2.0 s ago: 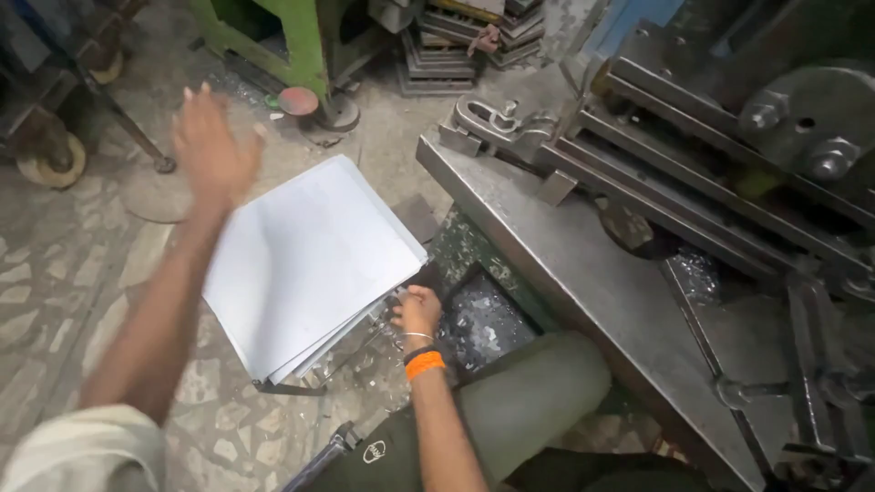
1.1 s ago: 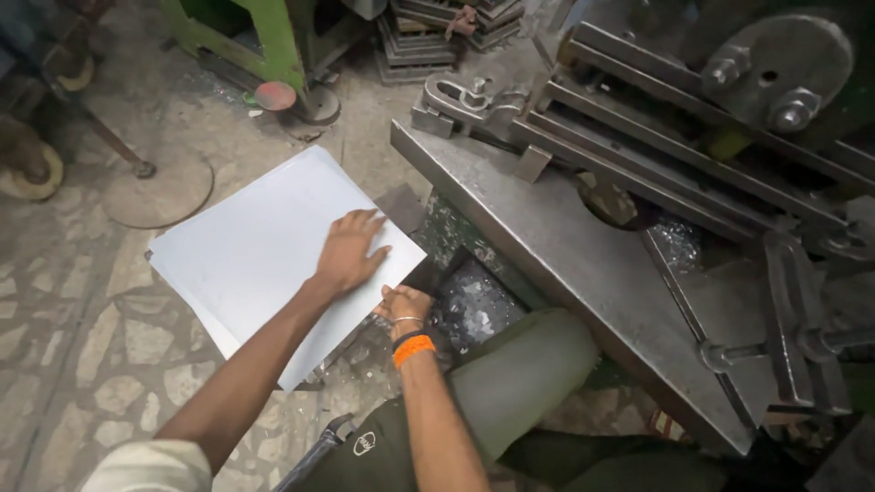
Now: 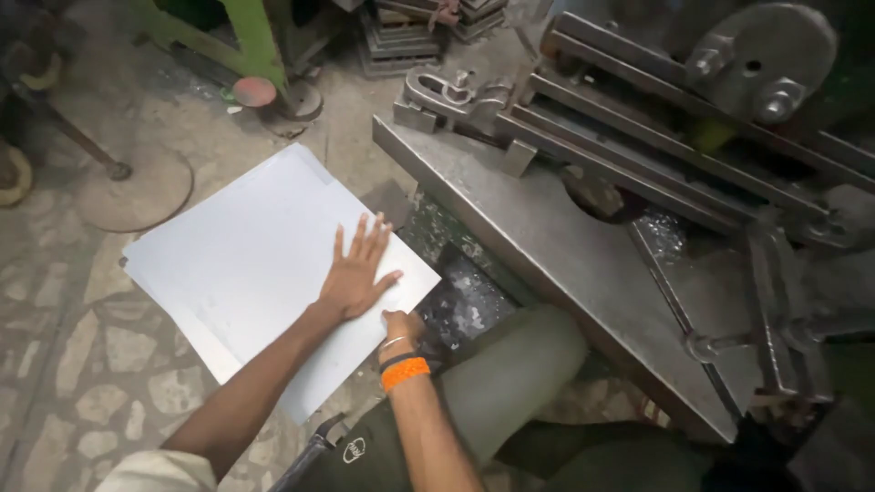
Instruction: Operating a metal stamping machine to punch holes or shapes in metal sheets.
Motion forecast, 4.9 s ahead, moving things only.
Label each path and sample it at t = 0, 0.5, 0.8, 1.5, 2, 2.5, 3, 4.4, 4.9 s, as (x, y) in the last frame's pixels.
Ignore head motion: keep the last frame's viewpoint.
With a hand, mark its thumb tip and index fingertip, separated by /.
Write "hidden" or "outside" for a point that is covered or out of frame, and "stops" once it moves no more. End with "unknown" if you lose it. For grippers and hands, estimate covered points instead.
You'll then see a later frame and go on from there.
grey metal sheet: (298, 279) (299, 277) (292, 279) (294, 256) (304, 269) (302, 266) (289, 160) (256, 210) (262, 204)
left hand: (403, 274)/(388, 229) (281, 242)/(248, 216) (272, 239)/(251, 214) (327, 282)/(282, 239) (276, 276)/(227, 245) (213, 233)/(201, 254) (168, 148)/(163, 178) (155, 118)/(116, 103) (172, 113)/(134, 89)
right hand: (383, 307)/(401, 305) (384, 297)/(408, 287) (377, 300)/(403, 286) (322, 371)/(333, 360) (347, 359)/(359, 347) (325, 347)/(335, 337) (380, 209)/(381, 204) (373, 211)/(360, 211) (384, 197)/(402, 161)

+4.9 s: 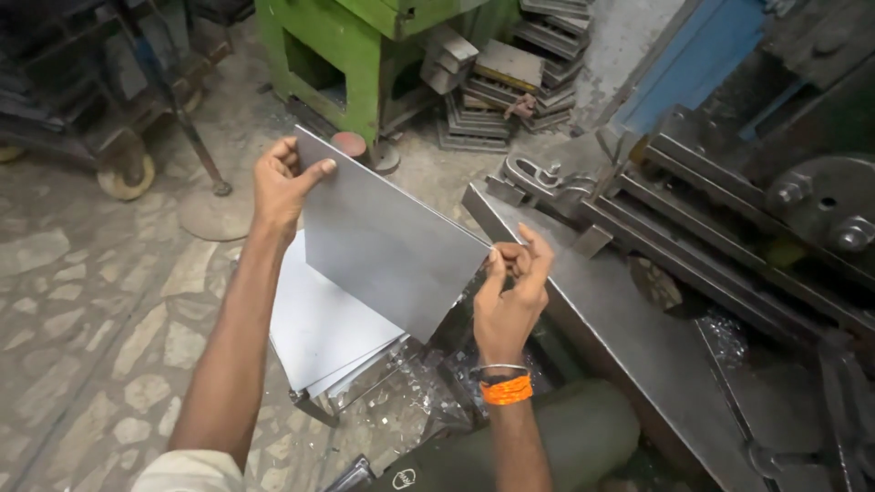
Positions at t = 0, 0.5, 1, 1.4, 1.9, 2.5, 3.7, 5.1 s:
grey metal sheet: (386, 243) (397, 241) (400, 241) (396, 235) (380, 271) (387, 314) (650, 325) (650, 331)
grey metal sheet: hidden hidden (407, 201) (426, 230) (449, 267) (477, 311) stops
left hand: (340, 164)/(318, 144) (370, 145)/(315, 133) (370, 153)/(321, 138) (351, 170)/(321, 148) (359, 186)/(344, 155) (427, 296)/(398, 272) (637, 298)/(629, 271) (614, 269)/(624, 278)
right hand: (499, 253)/(523, 227) (502, 255)/(527, 240) (508, 249)/(537, 237) (458, 291)/(458, 303) (419, 324)/(436, 316) (431, 347)/(444, 338) (788, 406)/(792, 408) (767, 408)/(786, 400)

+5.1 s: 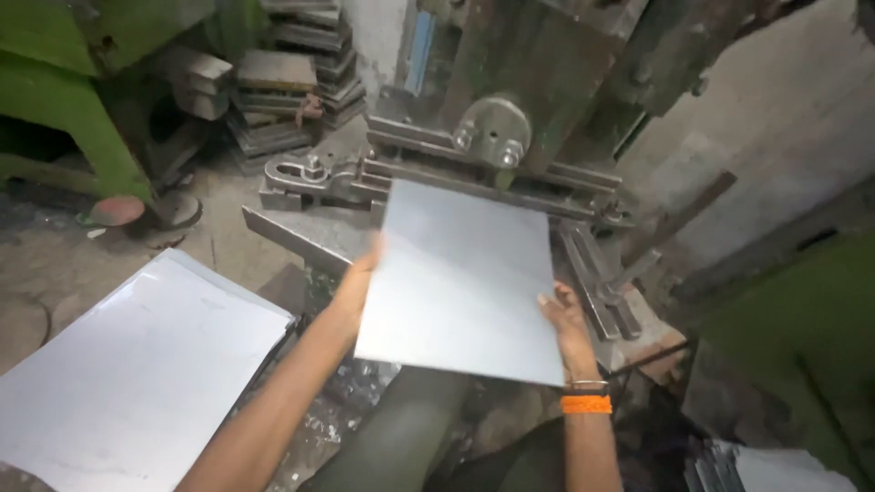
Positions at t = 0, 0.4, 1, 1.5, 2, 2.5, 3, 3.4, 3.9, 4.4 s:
grey metal sheet: (465, 276) (427, 408) (488, 290) (490, 283) (485, 276) (483, 281) (455, 362) (461, 366) stops
grey metal sheet: (144, 376) (144, 376) (144, 376) (144, 376) (144, 376) (144, 376) (144, 376) (144, 376) (163, 421) (313, 350)
left hand: (384, 247)/(400, 250) (366, 359)/(391, 342) (419, 262)/(414, 250) (428, 260)/(416, 252) (426, 255)/(413, 248) (419, 248)/(417, 248) (383, 368)/(385, 336) (347, 318)/(336, 312) (193, 414)/(126, 406) (229, 338)/(204, 327)
right hand: (542, 300)/(554, 286) (419, 334)/(426, 259) (561, 311)/(561, 299) (562, 328)/(563, 304) (564, 317)/(563, 299) (568, 305)/(554, 300) (536, 391)/(532, 382) (471, 356)/(473, 337) (233, 446)/(236, 442) (396, 380)/(417, 338)

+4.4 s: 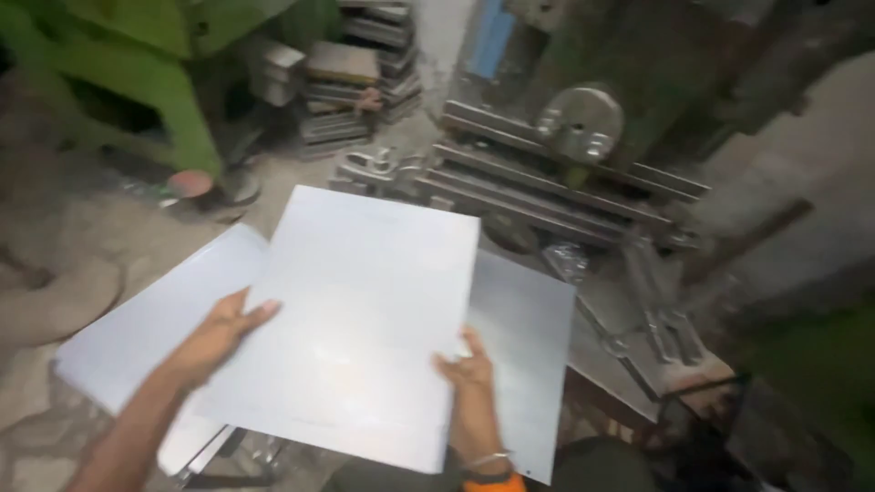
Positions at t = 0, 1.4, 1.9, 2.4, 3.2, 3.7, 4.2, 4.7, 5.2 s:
grey metal sheet: (353, 325) (551, 258) (535, 270) (470, 402) (540, 276) (533, 272) (531, 273) (532, 266) (491, 399)
left hand: (275, 304)/(250, 291) (477, 238)/(469, 234) (460, 245)/(460, 243) (405, 380)/(432, 361) (477, 240)/(465, 226) (483, 237)/(463, 228) (483, 237)/(464, 226) (484, 231)/(475, 220) (329, 233)/(312, 211)
right hand: (435, 365)/(457, 326) (606, 317)/(611, 292) (598, 299)/(602, 289) (476, 312)/(466, 251) (619, 311)/(617, 300) (623, 307)/(619, 298) (608, 312)/(606, 296) (611, 296)/(617, 287) (484, 307)/(491, 286)

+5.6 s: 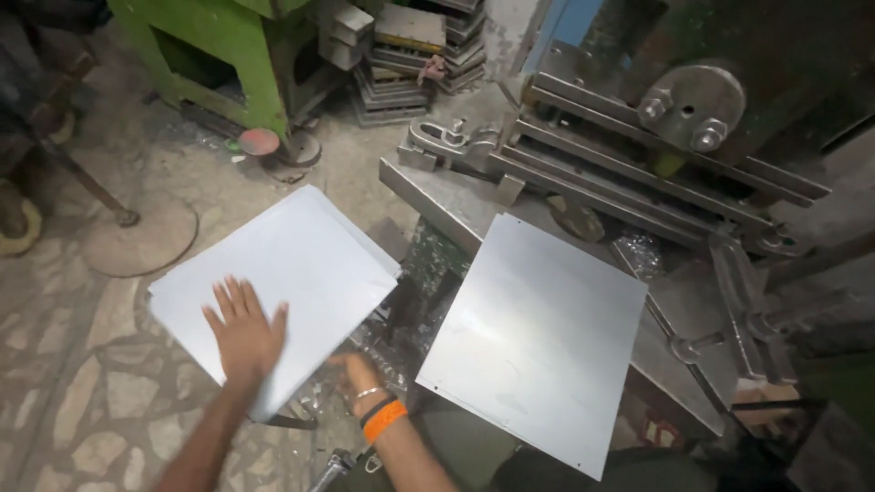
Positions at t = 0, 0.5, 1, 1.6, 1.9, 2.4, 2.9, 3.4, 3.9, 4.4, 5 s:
grey metal sheet: (273, 298) (360, 287) (596, 266) (597, 259) (593, 258) (592, 271) (521, 318) (561, 302) (604, 258) (597, 258) (594, 260)
left hand: (282, 306)/(242, 281) (278, 257)/(262, 252) (527, 241)/(524, 225) (541, 236)/(534, 215) (541, 234)/(535, 216) (547, 236)/(533, 221) (445, 287)/(496, 307) (477, 282)/(483, 271) (559, 218)/(541, 206) stops
right hand: (338, 361)/(332, 358) (410, 310)/(417, 295) (684, 326)/(687, 302) (689, 322)/(691, 315) (688, 322)/(688, 315) (683, 311)/(685, 301) (635, 311)/(636, 268) (659, 342)/(661, 331) (701, 324)/(701, 306) (697, 323)/(696, 316) (695, 319)/(691, 315)

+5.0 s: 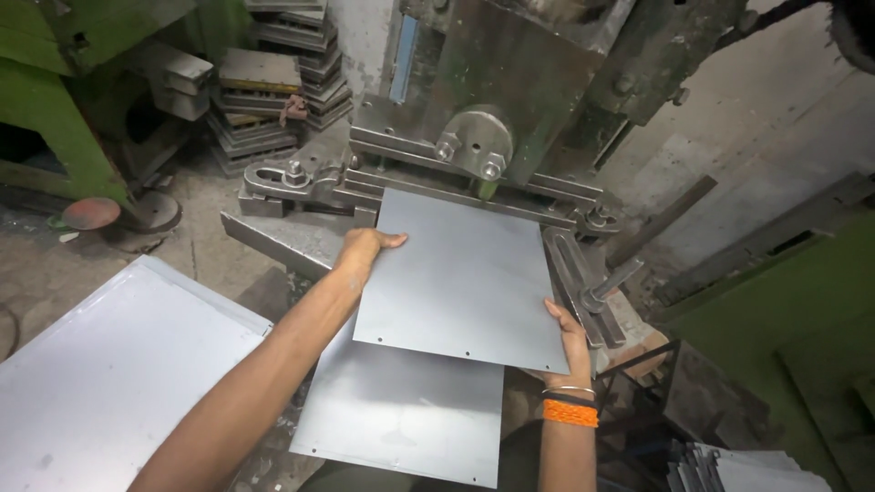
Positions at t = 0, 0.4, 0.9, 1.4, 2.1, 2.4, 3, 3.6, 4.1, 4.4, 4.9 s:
grey metal sheet: (462, 276) (459, 274) (413, 407) stops
grey metal sheet: (123, 376) (123, 376) (123, 376) (126, 382) (433, 278) (455, 264) (459, 269) (463, 274) (453, 285) (441, 387) (456, 291)
left hand: (408, 245)/(394, 240) (412, 244)/(404, 235) (231, 258)/(205, 234) (153, 365)/(96, 365) (364, 270)/(365, 259) (394, 250)/(387, 240) (399, 257)/(393, 247) (400, 255)/(393, 246) (352, 263)/(389, 268) (361, 289)/(408, 290) (387, 281)/(381, 265)
right hand: (556, 307)/(553, 303) (547, 303)/(554, 290) (409, 318)/(391, 309) (181, 418)/(225, 395) (517, 305)/(525, 291) (539, 288)/(535, 276) (545, 292)/(542, 285) (545, 292)/(542, 285) (519, 307)/(529, 289) (440, 300)/(426, 251) (528, 298)/(531, 282)

